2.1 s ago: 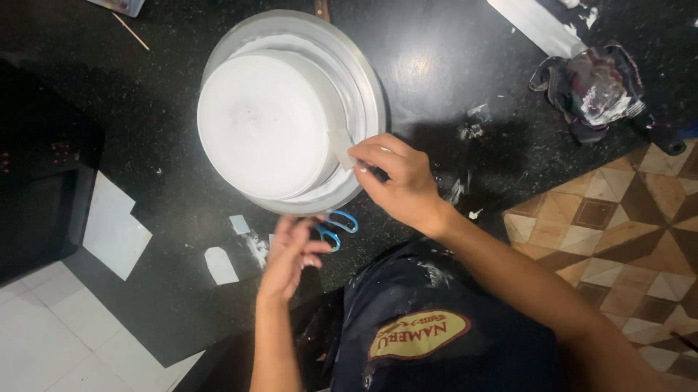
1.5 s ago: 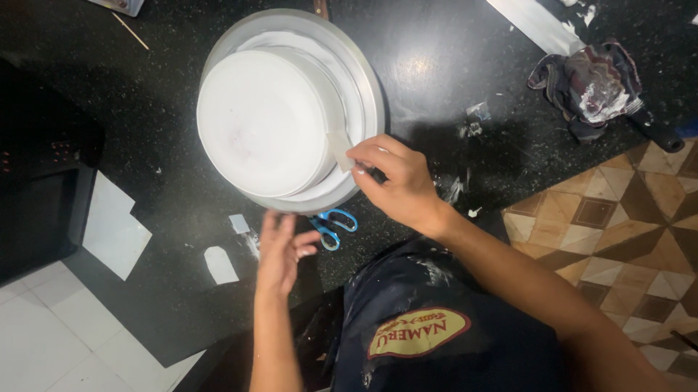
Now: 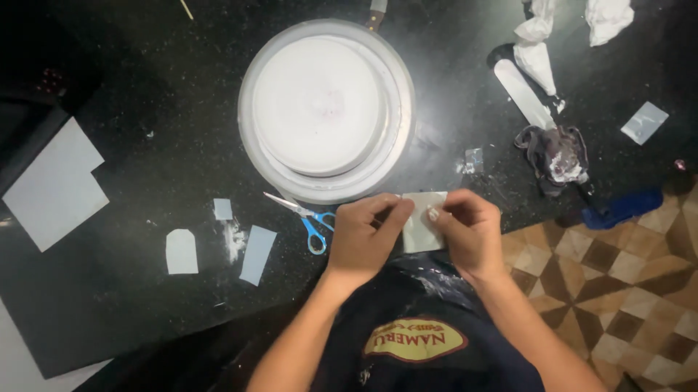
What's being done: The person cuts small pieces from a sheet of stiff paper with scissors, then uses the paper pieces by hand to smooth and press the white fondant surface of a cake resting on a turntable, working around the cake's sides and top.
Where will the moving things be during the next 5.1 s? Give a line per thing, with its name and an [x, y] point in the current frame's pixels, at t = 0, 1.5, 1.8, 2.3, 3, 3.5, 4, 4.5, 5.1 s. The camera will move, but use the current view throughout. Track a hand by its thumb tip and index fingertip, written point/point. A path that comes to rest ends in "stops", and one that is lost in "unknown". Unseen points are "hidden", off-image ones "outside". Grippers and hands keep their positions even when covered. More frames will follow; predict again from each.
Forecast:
white frosted cake on metal turntable: [324, 109] [308, 112] [306, 110] [303, 108] [313, 107] [320, 103] [328, 101] [361, 97] [391, 91]
square whitish paper scraper: [423, 221] [394, 111] [383, 114] [378, 127] [374, 136] [374, 140] [376, 142] [373, 145] [372, 147]
left hand: [409, 205]/[407, 208] [338, 240]/[341, 219] [327, 235]/[332, 220] [325, 236]/[330, 222] [324, 234]/[329, 222] [322, 232]/[327, 220] [267, 208]/[262, 184] [336, 241]/[341, 215] [338, 247]/[347, 223]
right hand: [433, 215]/[437, 209] [415, 131]/[414, 111] [400, 136]/[398, 115] [389, 150]/[386, 130] [387, 164]/[382, 138] [387, 170]/[381, 143] [387, 171]/[382, 146] [384, 174]/[379, 149] [382, 176]/[378, 152]

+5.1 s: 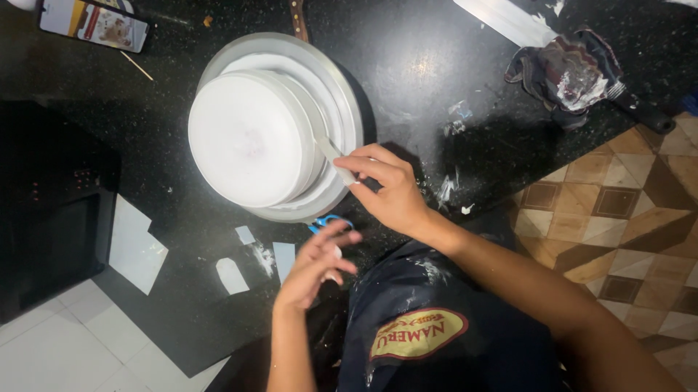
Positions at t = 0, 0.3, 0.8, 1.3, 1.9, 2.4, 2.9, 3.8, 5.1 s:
white frosted cake on metal turntable: [265, 133] [280, 127] [268, 135] [251, 142] [238, 141] [212, 133] outside outside [215, 170]
square whitish paper scraper: [333, 157] [335, 156] [332, 158] [328, 163] [329, 176] [514, 132] outside [552, 89] [410, 135]
dark frosting-stained cloth: [566, 76] [566, 76] [566, 76] [566, 76] [566, 76] [566, 76] [566, 76] [519, 56] [393, 162]
left hand: [342, 255]/[350, 228] [267, 230]/[272, 216] [266, 227]/[268, 213] [281, 229]/[279, 215] [286, 224]/[295, 217] [276, 212]/[283, 206] unknown
right hand: [354, 181]/[339, 160] [355, 180]/[339, 159] [353, 182]/[337, 163] [348, 186]/[331, 168] [351, 195]/[337, 177] [532, 147]/[540, 115] outside [558, 99]/[560, 77] [422, 137]/[425, 125]

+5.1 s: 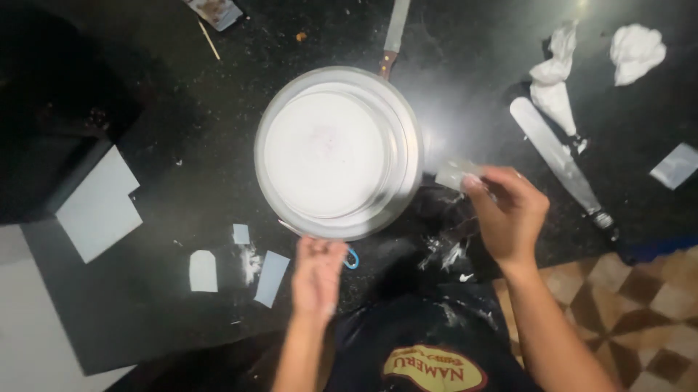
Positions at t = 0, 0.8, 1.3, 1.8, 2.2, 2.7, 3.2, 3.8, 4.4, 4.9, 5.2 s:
square whitish paper scraper: [458, 175] [368, 158] [366, 169] [365, 176] [382, 166] [382, 184] [378, 189] [377, 192] [376, 196] [374, 199] [379, 211]
left hand: [322, 253]/[317, 229] [385, 289]/[386, 262] [387, 288]/[386, 262] [385, 288]/[385, 263] [367, 285]/[367, 262] [283, 253]/[292, 234] [348, 281]/[357, 260] [329, 263]/[335, 249] [340, 273]/[351, 258] [339, 267]/[341, 250] [323, 253]/[328, 241]
right hand: [469, 181]/[475, 171] [392, 171]/[382, 159] [390, 181]/[380, 172] [388, 193]/[380, 180] [410, 174]/[401, 165] [405, 207]/[394, 191] [400, 205]/[390, 193] [401, 208]/[391, 196] [397, 215]/[387, 202] [394, 217]/[385, 205] [395, 225]/[390, 217]

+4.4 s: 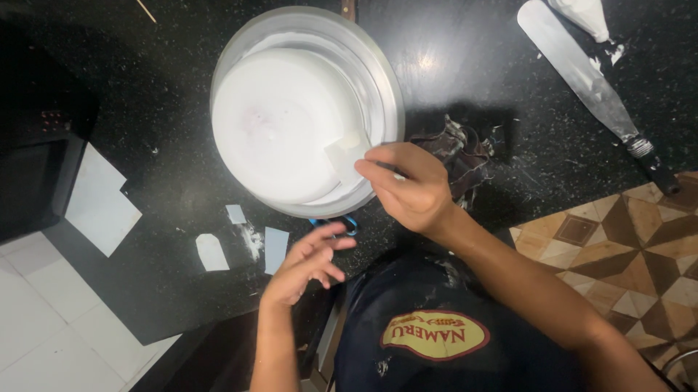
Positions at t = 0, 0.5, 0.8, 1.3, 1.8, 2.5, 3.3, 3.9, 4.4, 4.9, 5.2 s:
white frosted cake on metal turntable: [294, 120] [293, 120] [298, 123] [288, 91] [262, 87] stops
square whitish paper scraper: [348, 157] [347, 161] [352, 174] [459, 128] [463, 166] [407, 182] [294, 233] [301, 230] [301, 232] [305, 228] [314, 231]
blue-handled scissors: [332, 225] [332, 225] [332, 225] [332, 225] [332, 225] [332, 225] [267, 262] [261, 283] [290, 265] [287, 264] [283, 264]
left hand: [323, 240]/[334, 223] [321, 234]/[324, 215] [304, 221]/[309, 207] [345, 211]/[342, 199] [459, 157]/[462, 152] [397, 185]/[402, 186] [289, 235]/[293, 227] [291, 226]/[299, 222] [290, 225]/[300, 223] [295, 224]/[304, 220] [303, 223]/[313, 221]
right hand: [375, 176]/[361, 163] [372, 179]/[359, 167] [372, 188]/[364, 180] [466, 146]/[478, 129] [521, 168]/[527, 140] [460, 167]/[453, 136] [365, 221]/[357, 198] [352, 257]/[343, 227] [365, 246]/[359, 220] [362, 243]/[352, 218] [358, 245]/[347, 220]

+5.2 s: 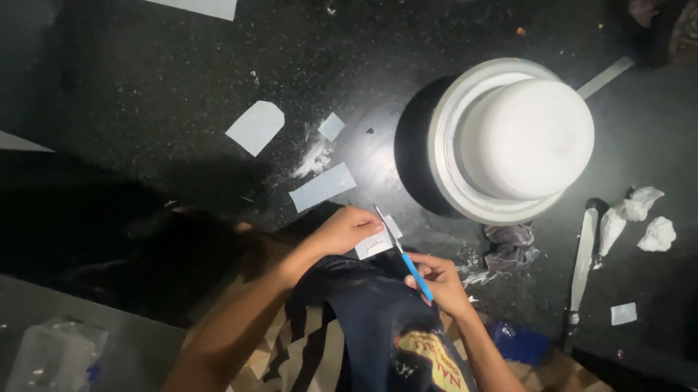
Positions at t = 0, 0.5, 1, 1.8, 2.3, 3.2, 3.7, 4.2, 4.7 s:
white frosted cake on metal turntable: [518, 140] [518, 140] [518, 140] [518, 140] [518, 140] [518, 140] [487, 150] [511, 179] [496, 192]
square whitish paper scraper: [377, 238] [390, 233] [395, 236] [394, 241] [382, 244] [447, 265] [472, 261] [526, 278] [549, 229]
blue-handled scissors: [404, 255] [410, 232] [423, 255] [423, 258] [428, 264] [416, 247] [434, 283] stops
left hand: [381, 226]/[380, 230] [392, 226]/[390, 222] [398, 223]/[392, 227] [398, 230]/[391, 231] [392, 236]/[384, 234] [417, 273]/[421, 242] [392, 204]/[390, 194] [419, 257]/[410, 234] [395, 294]/[395, 263]
right hand: [406, 282]/[404, 255] [418, 258]/[423, 231] [415, 279]/[413, 255] [421, 284]/[418, 258] [423, 290]/[421, 262] [457, 274]/[457, 269] [468, 274]/[474, 268] [533, 291]/[538, 288] [550, 240]/[554, 236]

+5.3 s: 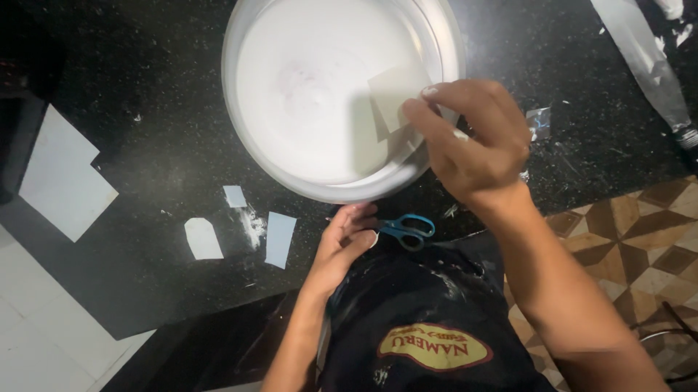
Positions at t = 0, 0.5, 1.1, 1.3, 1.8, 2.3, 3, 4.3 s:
white frosted cake on metal turntable: [333, 87] [331, 86] [330, 85] [333, 85] [322, 88] [326, 84] [315, 85] [315, 88]
square whitish paper scraper: [396, 98] [389, 113] [389, 121] [389, 124] [406, 162] [396, 88] [385, 134] [381, 145]
left hand: [373, 238]/[370, 205] [369, 236]/[366, 203] [364, 233]/[360, 202] [364, 232]/[359, 201] [297, 206]/[297, 181] [279, 205]/[278, 175] [289, 215]/[301, 196] [321, 227]/[325, 206]
right hand: [423, 106]/[408, 103] [410, 123]/[398, 118] [409, 139]/[393, 129] [408, 145]/[393, 133] [424, 167]/[421, 165] [423, 103]/[415, 96] [405, 153]/[403, 141] [395, 167]/[395, 156]

